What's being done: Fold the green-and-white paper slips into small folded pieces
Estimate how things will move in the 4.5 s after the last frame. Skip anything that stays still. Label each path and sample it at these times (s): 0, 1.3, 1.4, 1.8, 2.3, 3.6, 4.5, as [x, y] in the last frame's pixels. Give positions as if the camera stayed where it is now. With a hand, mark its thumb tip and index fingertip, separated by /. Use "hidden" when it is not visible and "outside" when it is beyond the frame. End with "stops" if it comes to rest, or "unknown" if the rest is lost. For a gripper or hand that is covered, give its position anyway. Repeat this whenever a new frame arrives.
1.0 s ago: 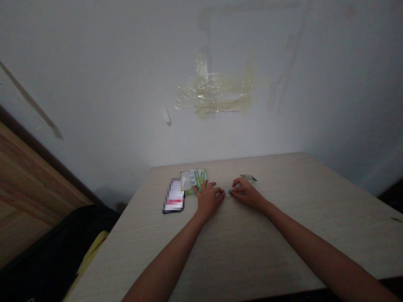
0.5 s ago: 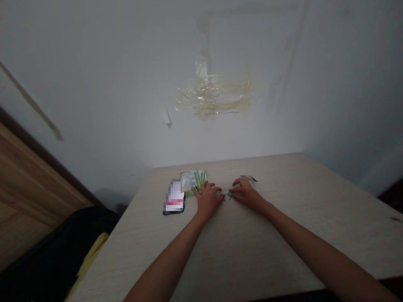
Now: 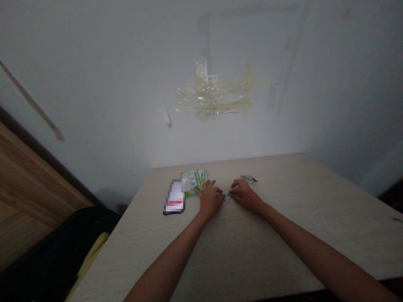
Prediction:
small green-and-white folded paper slip: [227, 196] [227, 192] [227, 192] [229, 187] [229, 188] [229, 195] [228, 196]
left hand: [223, 195]/[222, 194] [224, 191]/[222, 191] [224, 191]/[222, 191] [222, 189]/[221, 186] [221, 189]/[221, 185] [226, 197]/[226, 192] [225, 199]/[225, 196]
right hand: [232, 195]/[229, 194] [233, 191]/[231, 188] [233, 190]/[232, 190] [235, 186]/[235, 187] [235, 191]/[235, 191] [234, 193]/[227, 192] [234, 196]/[229, 195]

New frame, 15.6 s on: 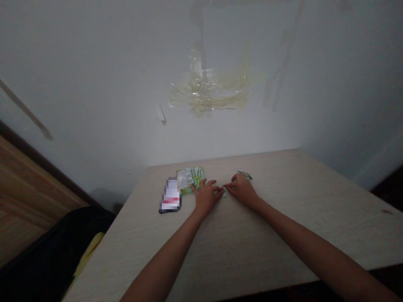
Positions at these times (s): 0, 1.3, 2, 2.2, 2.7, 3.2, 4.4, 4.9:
right hand: [227, 187]/[225, 186] [229, 198]/[225, 199] [230, 201]/[226, 203] [229, 199]/[226, 200] [228, 193]/[225, 186] [228, 192]/[224, 185] [227, 190]/[225, 188] [226, 190]/[225, 188]

